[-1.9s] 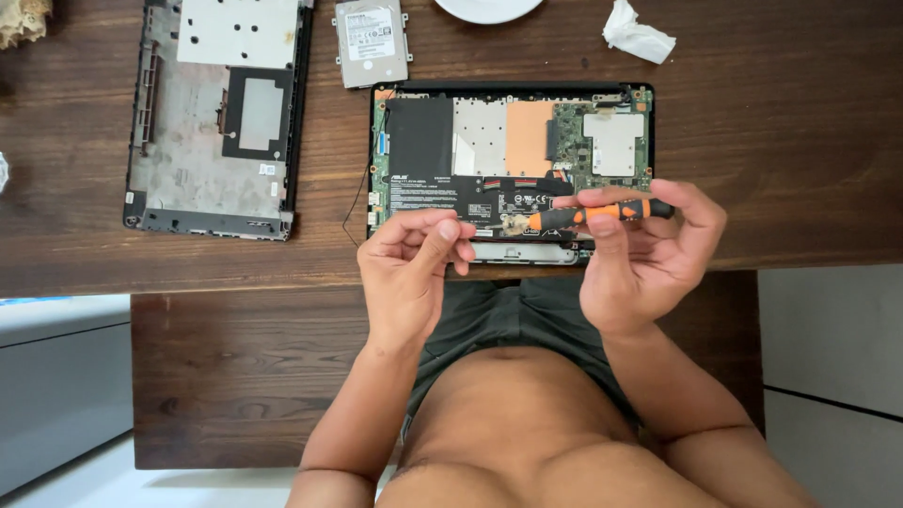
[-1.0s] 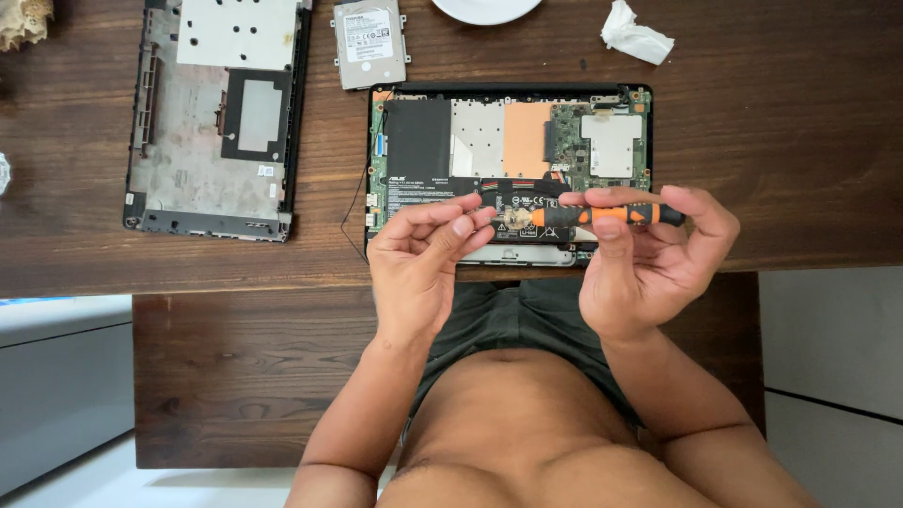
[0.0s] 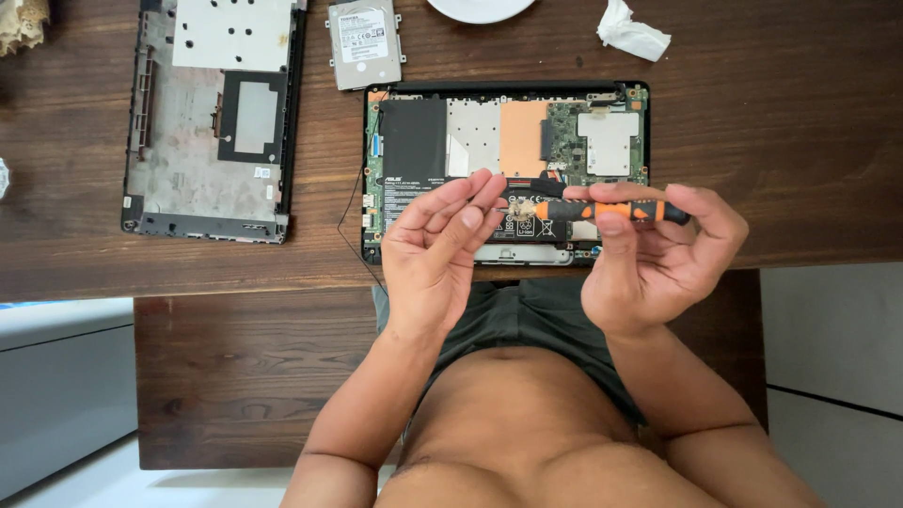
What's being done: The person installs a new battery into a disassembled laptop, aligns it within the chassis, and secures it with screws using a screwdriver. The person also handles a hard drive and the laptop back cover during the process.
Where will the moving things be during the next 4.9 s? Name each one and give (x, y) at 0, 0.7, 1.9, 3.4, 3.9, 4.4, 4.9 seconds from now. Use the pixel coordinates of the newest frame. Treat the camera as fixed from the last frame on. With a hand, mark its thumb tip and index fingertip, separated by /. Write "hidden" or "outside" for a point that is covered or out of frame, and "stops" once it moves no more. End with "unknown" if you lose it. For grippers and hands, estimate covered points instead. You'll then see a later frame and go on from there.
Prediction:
orange and black screwdriver: (590, 210) (591, 210) (583, 210) (455, 199) (450, 204) (444, 210) (445, 216)
left hand: (476, 217)/(471, 186) (478, 214)/(475, 187) (464, 206)/(462, 179) (431, 296)/(440, 249) (431, 292)/(446, 242) (408, 295)/(445, 241) (422, 284)/(445, 247)
right hand: (619, 204)/(675, 196) (620, 206)/(671, 203) (603, 210)/(662, 193) (440, 212)/(450, 166) (435, 221)/(443, 180) (427, 224)/(435, 189) (429, 226)/(420, 185)

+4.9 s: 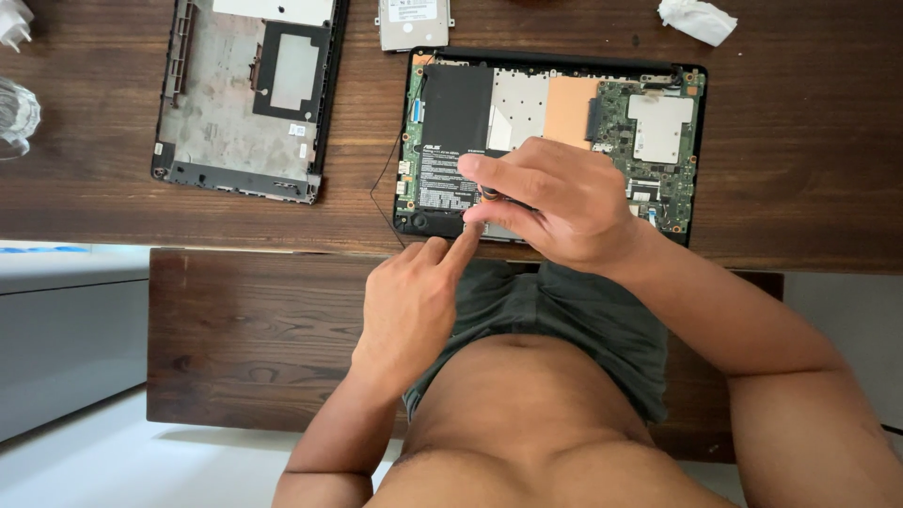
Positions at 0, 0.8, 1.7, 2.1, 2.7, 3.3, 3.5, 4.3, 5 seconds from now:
orange and black screwdriver: (488, 195) (485, 182) (485, 196) (483, 201) (481, 198) (479, 220) (482, 206) (486, 202) (485, 211)
left hand: (448, 265)/(475, 229) (455, 272)/(476, 224) (455, 278)/(474, 223) (457, 276)/(474, 222) (459, 279)/(476, 225) (449, 267)/(474, 225) stops
right hand: (469, 204)/(467, 160) (479, 192)/(475, 147) (463, 202)/(461, 168) (459, 206)/(454, 182) (479, 198)/(455, 179) (470, 232)/(463, 203) (484, 205)/(460, 189) (491, 188)/(460, 183) (475, 204)/(445, 194)

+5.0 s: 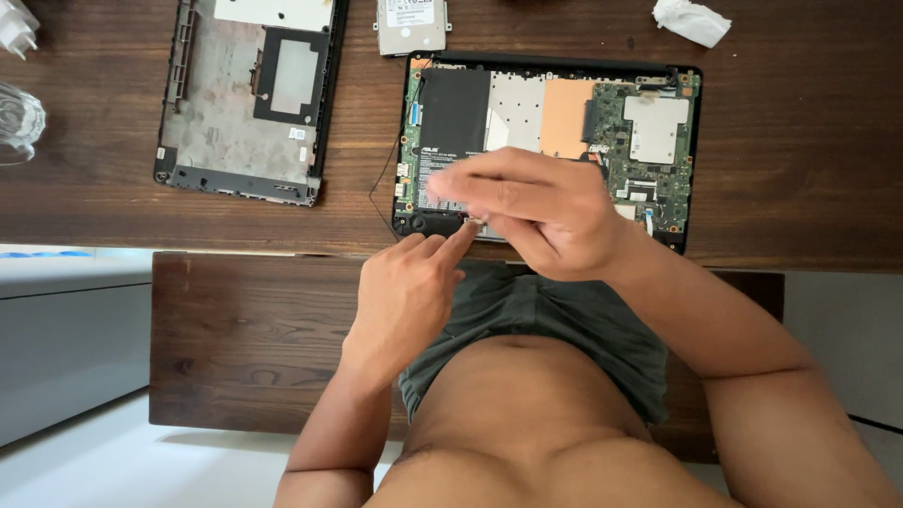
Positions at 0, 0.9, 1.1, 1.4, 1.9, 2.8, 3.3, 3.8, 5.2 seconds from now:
orange and black screwdriver: (483, 209) (484, 205) (483, 199) (482, 208) (484, 198) (486, 202) (489, 201) (485, 189) (536, 219)
left hand: (453, 271)/(473, 220) (452, 270)/(473, 225) (452, 270)/(473, 228) (453, 271)/(467, 242) (452, 271)/(473, 227) (456, 279)/(475, 227) (459, 274)/(446, 273) (439, 246)/(435, 236) (472, 241)/(433, 217)
right hand: (474, 202)/(443, 192) (470, 206)/(464, 188) (478, 201)/(456, 175) (467, 219)/(463, 190) (480, 195)/(457, 175) (477, 195)/(470, 176) (465, 205)/(462, 182) (489, 185)/(482, 150) (527, 227)/(577, 183)

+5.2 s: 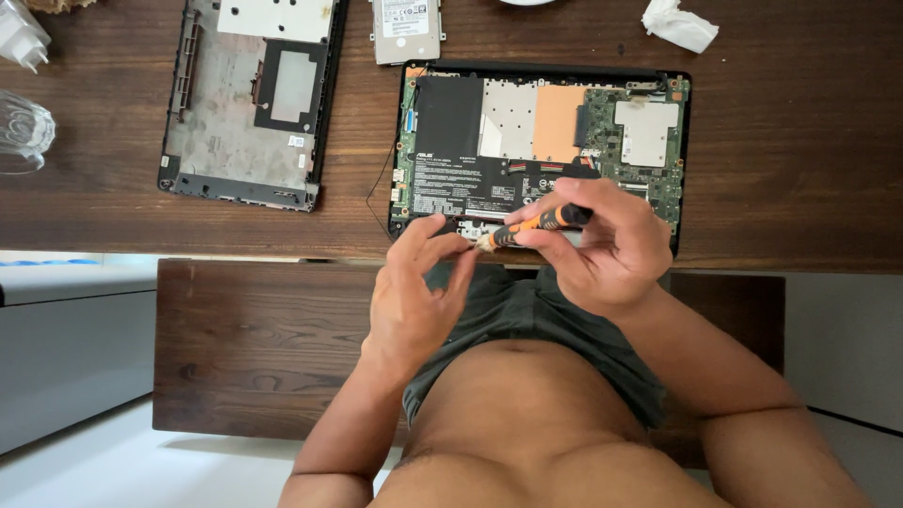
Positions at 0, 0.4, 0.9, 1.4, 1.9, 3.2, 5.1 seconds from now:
orange and black screwdriver: (531, 226) (535, 208) (601, 128) outside outside (481, 11) hidden
left hand: (470, 247)/(431, 224) (482, 257)/(437, 196) (506, 241)/(436, 163) (478, 143)/(470, 116) (471, 134)/(464, 123) (470, 133)/(465, 119) outside/(442, 3)
right hand: (522, 234)/(569, 190) (524, 208)/(569, 145) (604, 97)/(664, 51) outside outside (458, 27)/outside outside

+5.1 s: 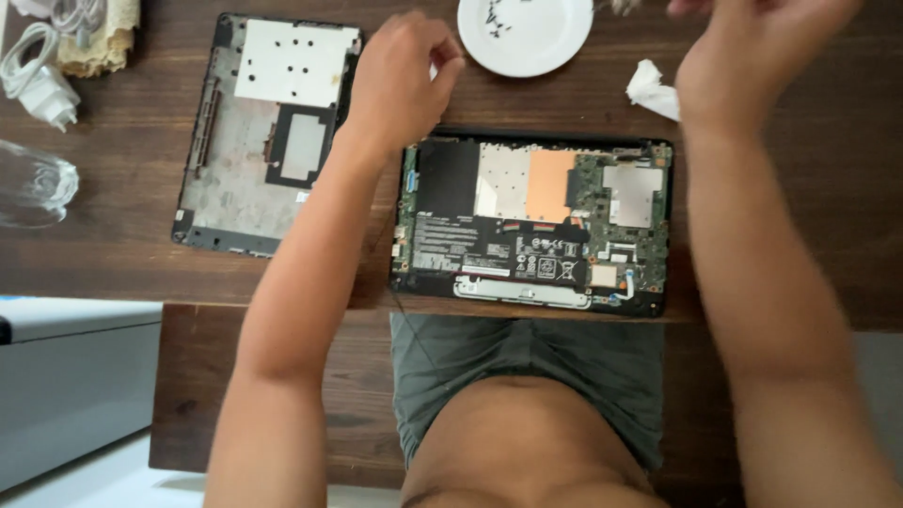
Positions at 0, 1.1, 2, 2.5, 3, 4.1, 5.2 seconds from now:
orange and black screwdriver: hidden (648, 21) (633, 27) (621, 16) (618, 19) (612, 24) (621, 23)
left hand: (452, 58)/(447, 73) (484, 32)/(481, 39) (492, 29)/(485, 35) (524, 31)/(528, 34) (532, 35)/(533, 41) (543, 16)/(549, 13) (475, 16)/(471, 31)
right hand: outside outside (644, 3)/outside outside outside stops

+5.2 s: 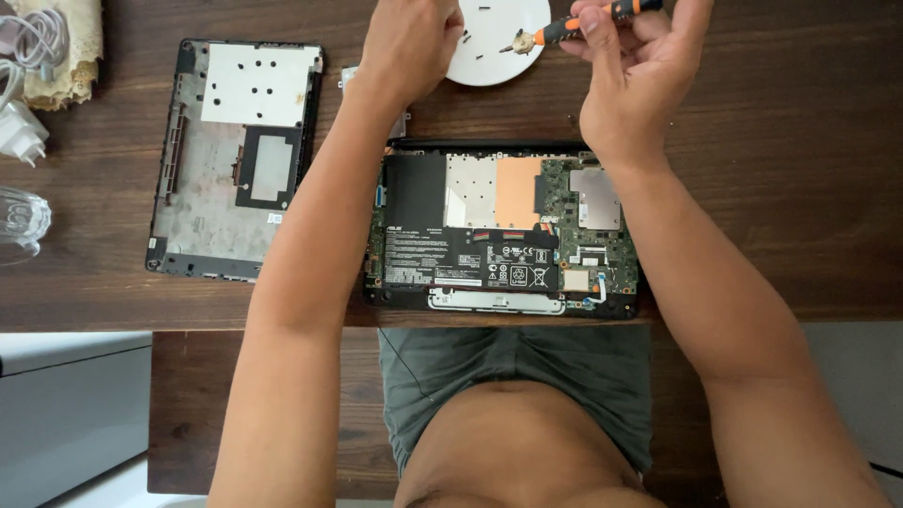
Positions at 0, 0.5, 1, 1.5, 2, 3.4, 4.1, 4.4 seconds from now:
orange and black screwdriver: (578, 24) (579, 26) (578, 25) (580, 24) (577, 25) (573, 26) (558, 30) (550, 46)
tiny black screw: hidden hidden hidden hidden hidden hidden (474, 54) (447, 76)
left hand: (440, 23)/(437, 38) (450, 23)/(449, 33) (442, 16)/(448, 27) (449, 13)/(453, 23) (487, 2)/outside (428, 36)/(429, 60) (464, 42)/(466, 52) (436, 74)/(427, 45)
right hand: (593, 5)/outside (592, 4)/outside (591, 4)/outside (594, 5)/outside (587, 7)/outside (587, 6)/outside (584, 10)/outside (564, 24)/(615, 2)

